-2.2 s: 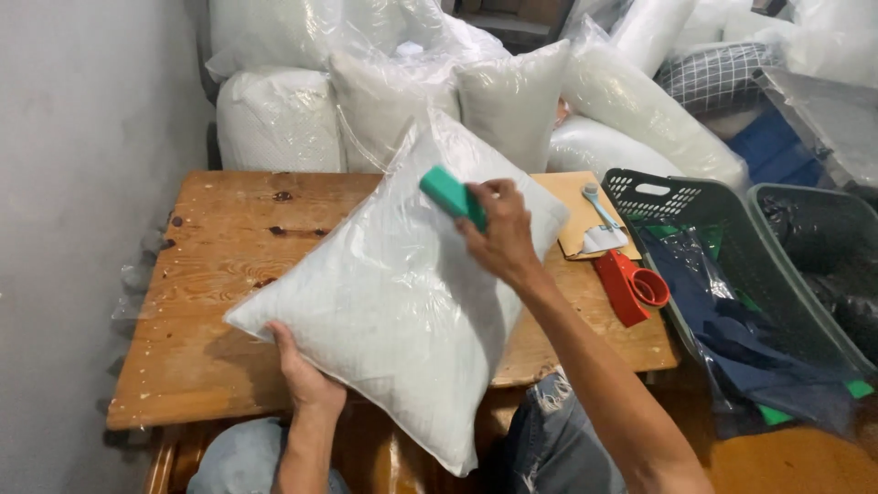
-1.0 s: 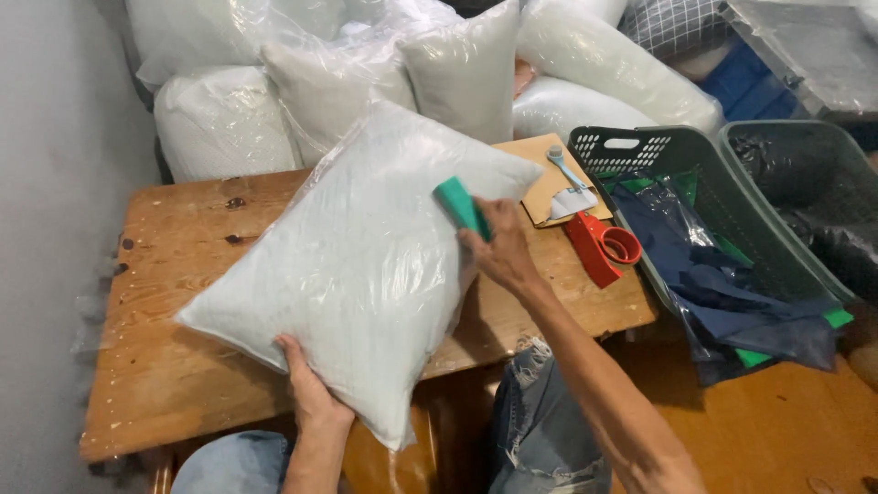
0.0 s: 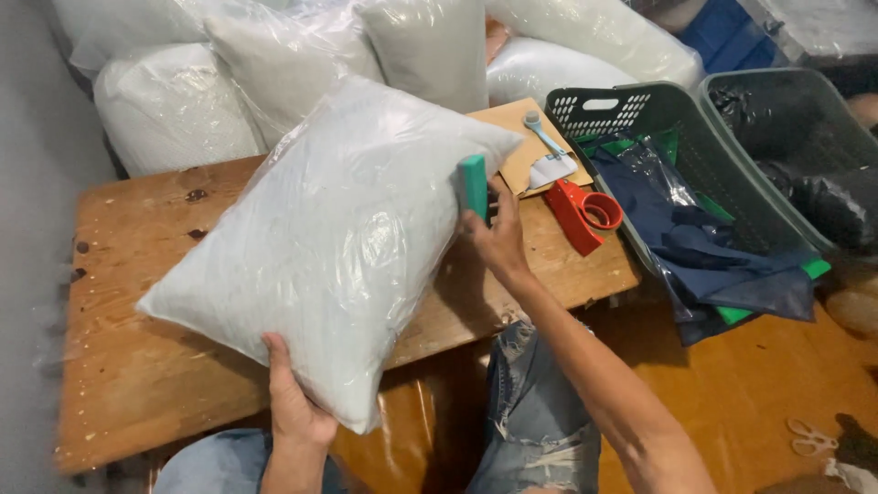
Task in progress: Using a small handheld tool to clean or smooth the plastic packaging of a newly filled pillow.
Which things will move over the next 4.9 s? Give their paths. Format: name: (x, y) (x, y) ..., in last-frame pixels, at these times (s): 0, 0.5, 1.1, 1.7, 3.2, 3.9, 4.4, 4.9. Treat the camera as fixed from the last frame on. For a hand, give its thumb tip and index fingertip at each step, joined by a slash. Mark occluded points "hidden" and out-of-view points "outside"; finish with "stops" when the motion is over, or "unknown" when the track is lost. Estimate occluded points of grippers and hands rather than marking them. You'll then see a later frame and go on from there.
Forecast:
small green handheld brush: (473, 188) (443, 232) (382, 263) (220, 316) (339, 448) (341, 218) (314, 337) (307, 307)
left hand: (267, 339)/(296, 307) (254, 329)/(289, 298) (232, 360)/(290, 310) (266, 388)/(321, 351) (267, 372)/(317, 331) (356, 380)/(337, 353) (319, 365)/(280, 321) (331, 317)/(300, 280)
right hand: (459, 223)/(474, 191) (436, 271)/(444, 238) (396, 291)/(390, 241) (266, 315)/(225, 303) (373, 430)/(349, 403) (364, 248)/(347, 207) (331, 362)/(314, 310) (359, 244)/(348, 198)

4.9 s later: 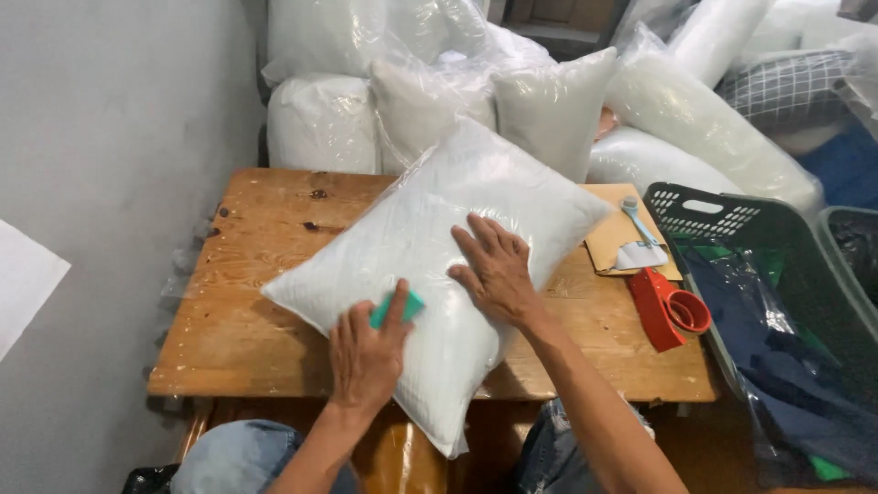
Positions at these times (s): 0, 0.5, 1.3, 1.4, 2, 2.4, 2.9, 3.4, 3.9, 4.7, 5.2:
white pillow in clear plastic wrap: (442, 268) (459, 267) (449, 271) (449, 272) (450, 266) (453, 270) (452, 267) (415, 267) (422, 268) (418, 272) (434, 271)
small green handheld brush: (394, 310) (323, 243) (356, 333) (302, 296) (469, 446) (384, 271) (395, 294) (403, 285) (293, 290) (524, 184) (545, 225)
left hand: (409, 326)/(398, 285) (332, 257)/(313, 234) (369, 341)/(333, 316) (321, 302)/(284, 285) (479, 464)/(458, 417) (390, 288)/(377, 247) (405, 310)/(364, 260) (430, 331)/(349, 291) (460, 358)/(436, 321) (461, 365)/(372, 298) (439, 358)/(384, 279)
right hand: (454, 268)/(456, 227) (456, 272)/(453, 237) (464, 273)/(461, 240) (464, 273)/(461, 240) (468, 274)/(464, 243) (468, 280)/(465, 246) (444, 302)/(450, 246) (436, 295)/(415, 268) (320, 296)/(298, 276) (517, 211)/(523, 179) (540, 258)/(552, 222)

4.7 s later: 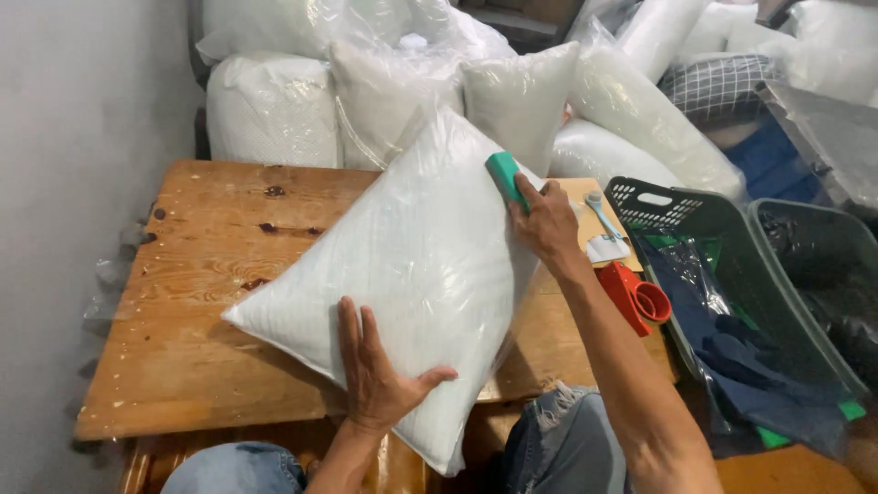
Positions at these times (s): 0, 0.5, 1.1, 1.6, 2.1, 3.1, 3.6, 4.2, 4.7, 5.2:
white pillow in clear plastic wrap: (409, 281) (426, 280) (418, 276) (417, 272) (419, 277) (417, 270) (414, 264) (426, 274) (415, 271) (403, 274)
small green handheld brush: (508, 182) (530, 224) (579, 235) (603, 227) (490, 305) (586, 269) (528, 211) (603, 296) (593, 289) (553, 210)
left hand: (456, 377)/(361, 313) (435, 372)/(372, 291) (390, 329)/(349, 264) (366, 321)/(334, 261) (401, 296)/(394, 246) (417, 336)/(416, 278) (418, 350)/(387, 281) (420, 361)/(396, 279) (426, 319)/(381, 246) (439, 344)/(379, 275)
right hand: (501, 210)/(506, 177) (524, 257)/(537, 221) (548, 270)/(581, 236) (577, 247)/(609, 215) (506, 325)/(524, 295) (590, 277)/(589, 259) (518, 243)/(527, 213) (608, 311)/(601, 298) (573, 304)/(607, 275) (547, 227)/(553, 215)

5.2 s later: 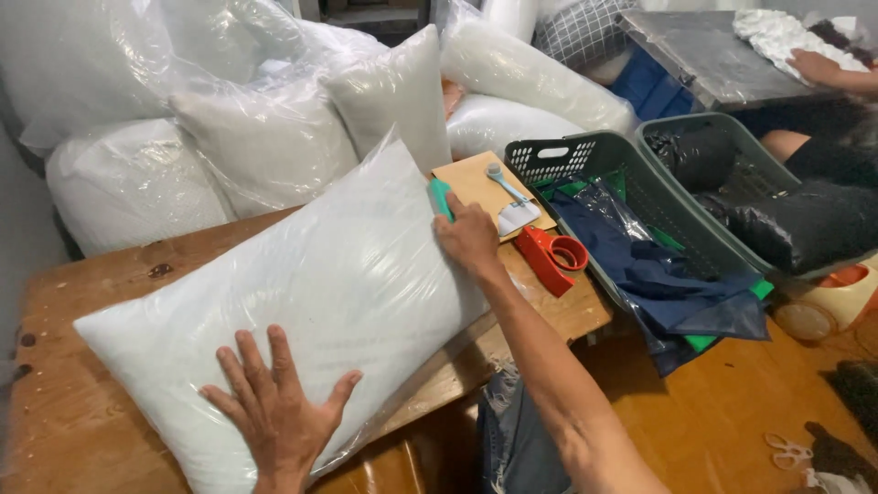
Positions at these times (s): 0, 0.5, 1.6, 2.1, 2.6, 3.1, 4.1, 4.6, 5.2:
small green handheld brush: (442, 200) (314, 282) (330, 185) (445, 202) (336, 260) (385, 137) (470, 242) (325, 287) (486, 257)
left hand: (359, 373)/(270, 328) (363, 380)/(277, 341) (372, 391)/(285, 355) (376, 390)/(288, 355) (373, 396)/(288, 360) (376, 396)/(291, 364) (375, 391)/(288, 355) (372, 392)/(288, 355) (372, 386)/(285, 346)
right hand: (439, 218)/(444, 204) (348, 296)/(322, 272) (347, 212)/(334, 184) (447, 205)/(450, 206) (374, 272)/(338, 245) (382, 154)/(387, 147) (472, 249)/(468, 236) (352, 308)/(331, 267) (486, 264)/(488, 253)

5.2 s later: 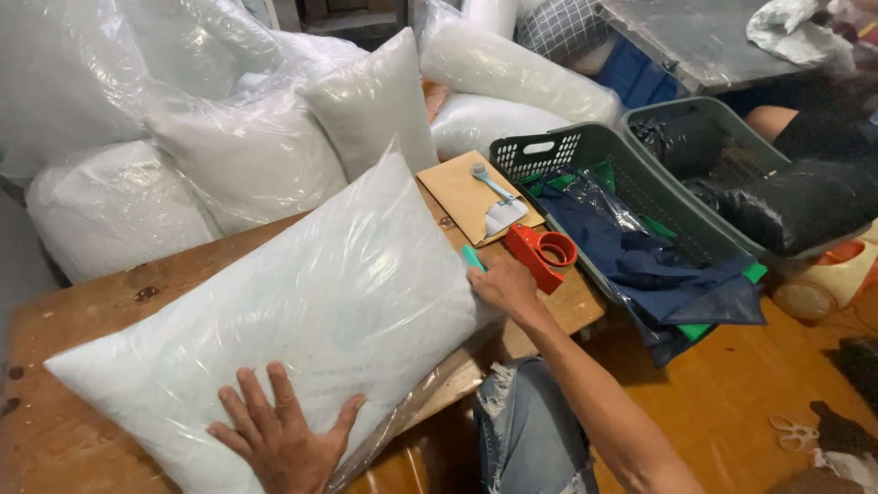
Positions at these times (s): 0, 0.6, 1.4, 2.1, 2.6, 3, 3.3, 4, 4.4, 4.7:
white pillow in clear plastic wrap: (285, 336) (292, 334) (302, 326) (300, 315) (296, 323) (299, 323) (287, 325) (287, 331) (274, 336) (275, 334)
small green handheld brush: (472, 259) (410, 255) (509, 268) (403, 355) (512, 263) (326, 378) (480, 263) (410, 251) (421, 211) (385, 231)
left hand: (362, 399)/(269, 365) (346, 392)/(259, 350) (332, 386)/(250, 342) (307, 340)/(236, 313) (297, 340)/(231, 312) (275, 328)/(231, 308) (276, 321)/(229, 304) (257, 382)/(207, 333) (294, 393)/(207, 350) (320, 396)/(210, 354)
right hand: (472, 266)/(474, 255) (418, 274)/(415, 237) (510, 284)/(512, 256) (420, 371)/(418, 329) (509, 280)/(516, 258) (359, 386)/(355, 358) (455, 297)/(475, 273) (413, 282)/(421, 244) (415, 236)/(422, 219) (373, 260)/(377, 233)

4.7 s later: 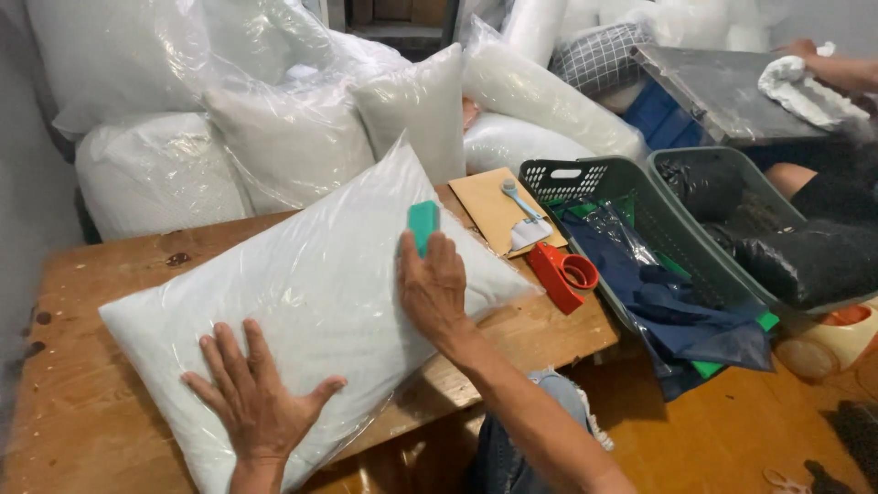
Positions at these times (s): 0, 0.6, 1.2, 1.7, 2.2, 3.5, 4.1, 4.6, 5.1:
small green handheld brush: (423, 228) (312, 286) (296, 224) (201, 279) (417, 142) (398, 157) (444, 215) (372, 325) (393, 324)
left hand: (344, 379)/(245, 324) (350, 384)/(249, 332) (361, 391)/(251, 343) (364, 392)/(256, 354) (368, 390)/(262, 349) (366, 394)/(259, 353) (363, 396)/(260, 352) (350, 392)/(256, 336) (340, 379)/(258, 320)
right hand: (407, 255)/(415, 229) (340, 304)/(309, 283) (321, 251)/(292, 228) (229, 297)/(212, 273) (420, 154)/(421, 155) (393, 189)/(392, 164) (449, 220)/(443, 213) (392, 351)/(378, 312) (404, 354)/(402, 312)

